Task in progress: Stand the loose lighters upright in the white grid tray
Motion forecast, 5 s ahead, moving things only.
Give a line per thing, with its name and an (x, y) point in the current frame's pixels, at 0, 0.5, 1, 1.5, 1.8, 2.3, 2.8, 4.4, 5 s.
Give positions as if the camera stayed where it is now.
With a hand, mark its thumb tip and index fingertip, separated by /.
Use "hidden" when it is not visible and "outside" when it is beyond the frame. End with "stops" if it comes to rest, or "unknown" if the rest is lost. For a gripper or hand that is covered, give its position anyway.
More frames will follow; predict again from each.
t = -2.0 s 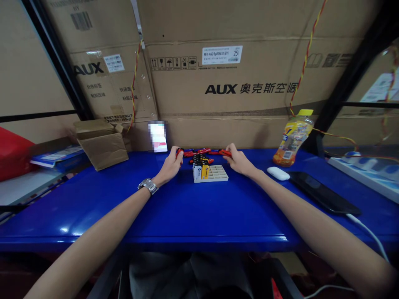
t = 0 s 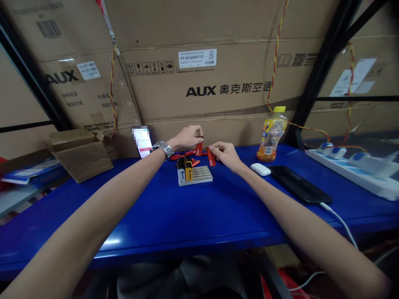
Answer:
red lighter: (199, 148) (196, 161) (195, 165) stops
red lighter: (211, 156) (200, 161) (197, 164) (197, 164) (197, 164) hidden hidden hidden hidden
red lighter: hidden hidden hidden hidden hidden (176, 152) (170, 148) hidden (164, 158)
red lighter: hidden hidden hidden hidden hidden (205, 160) (208, 150) (211, 154) (210, 155)
left hand: (202, 140)/(202, 139) (193, 155)/(194, 154) (191, 154)/(192, 154) (181, 156)/(184, 157) (179, 164)/(181, 163) (173, 157)/(170, 157) (171, 153)/(168, 154) (170, 152)/(161, 162) (173, 156)/(162, 162)
right hand: (209, 148)/(209, 151) (201, 156)/(203, 157) (198, 160)/(197, 161) (203, 157)/(197, 156) (198, 161)/(196, 163) (207, 163)/(202, 163) (205, 150)/(205, 150) (211, 144)/(209, 152) (213, 142)/(206, 153)

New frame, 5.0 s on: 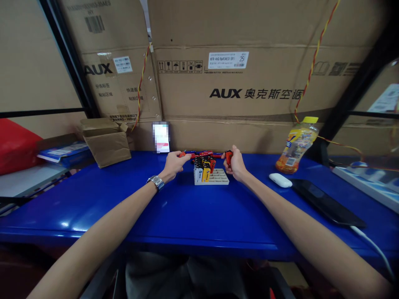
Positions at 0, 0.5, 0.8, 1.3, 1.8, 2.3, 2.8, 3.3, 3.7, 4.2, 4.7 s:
white grid tray: (211, 178) (211, 178) (211, 178) (211, 178) (211, 178) (211, 176) (227, 171) (227, 170) (219, 170) (209, 169) (209, 169)
red lighter: (181, 155) (180, 153) (185, 158) (212, 165) (212, 174) (213, 172) hidden hidden hidden hidden hidden
red lighter: (229, 158) (223, 161) (213, 166) (219, 162) hidden hidden hidden hidden hidden hidden hidden
red lighter: hidden hidden hidden hidden hidden hidden (198, 160) (197, 164) (189, 160) (181, 155) (173, 151)
left hand: (192, 155)/(181, 159) (189, 149)/(183, 157) (187, 148)/(186, 157) (220, 151)/(219, 149) (218, 167)/(213, 166) (194, 152)/(191, 152) (193, 163)/(195, 157) (193, 165)/(190, 164) (188, 153)/(185, 154) (179, 141)/(177, 149) (181, 151)/(174, 148)
right hand: (233, 145)/(224, 155) (219, 151)/(221, 155) (213, 158)/(216, 160) (218, 155)/(219, 153) (228, 152)/(230, 152) (219, 181)/(210, 164) (233, 180)/(226, 169) (231, 179)/(224, 169) (222, 178)/(219, 164) (211, 178)/(209, 161) (211, 177)/(209, 161)

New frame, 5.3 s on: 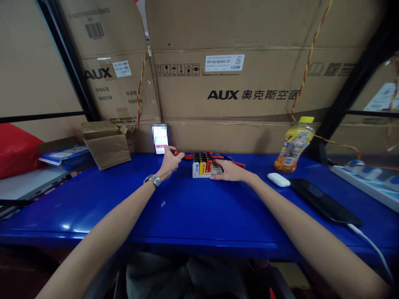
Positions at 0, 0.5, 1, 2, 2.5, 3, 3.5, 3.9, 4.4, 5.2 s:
red lighter: (176, 154) (190, 158) (216, 154) hidden hidden hidden hidden hidden hidden hidden
red lighter: hidden hidden hidden hidden (231, 164) (225, 156) (230, 157) (230, 156) (225, 156) (216, 157)
red lighter: hidden hidden hidden hidden (186, 169) (186, 170) (178, 161) stops
left hand: (184, 155)/(175, 150) (195, 162)/(190, 147) (188, 149)/(184, 153) (189, 159)/(192, 156) (187, 173)/(182, 174) (187, 172)/(184, 171) (186, 162)/(181, 163) (185, 158)/(182, 158) (181, 149)/(176, 165) (187, 161)/(178, 167)
right hand: (210, 178)/(208, 163) (207, 158)/(208, 151) (222, 148)/(225, 150) (230, 162)/(228, 159) (231, 166)/(232, 164) (223, 159)/(223, 153) (224, 147)/(225, 154) (231, 142)/(230, 157) unknown

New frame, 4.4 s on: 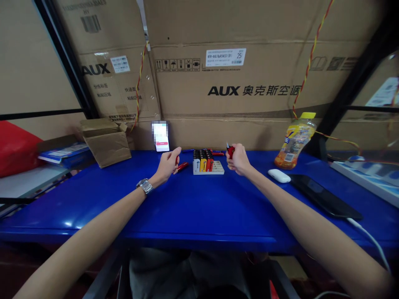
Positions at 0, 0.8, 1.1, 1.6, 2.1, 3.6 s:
red lighter: (225, 153) (217, 153) (214, 155) hidden hidden hidden
red lighter: (177, 155) (177, 157) (179, 157) (185, 157) (213, 144) (214, 157)
left hand: (181, 146)/(176, 161) (187, 158)/(179, 164) (187, 159)/(181, 159) (189, 163)/(187, 155) (187, 160)/(187, 160) (182, 161)/(185, 157)

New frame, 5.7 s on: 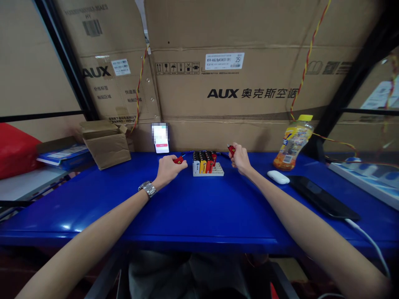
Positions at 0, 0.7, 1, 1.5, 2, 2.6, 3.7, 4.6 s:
white grid tray: (208, 169) (208, 169) (208, 169) (208, 169) (208, 169) (209, 171) (192, 180) (205, 180)
red lighter: (179, 160) (176, 158) (177, 158) (195, 165) (220, 161) (217, 166) hidden hidden
red lighter: hidden hidden hidden hidden hidden hidden (214, 163) (226, 155)
left hand: (185, 160)/(178, 167) (183, 153)/(179, 164) (184, 154)/(181, 164) (191, 157)/(191, 161) (189, 164)/(188, 157) (200, 178)/(192, 151) (175, 179)/(182, 159) (201, 188)/(198, 166)

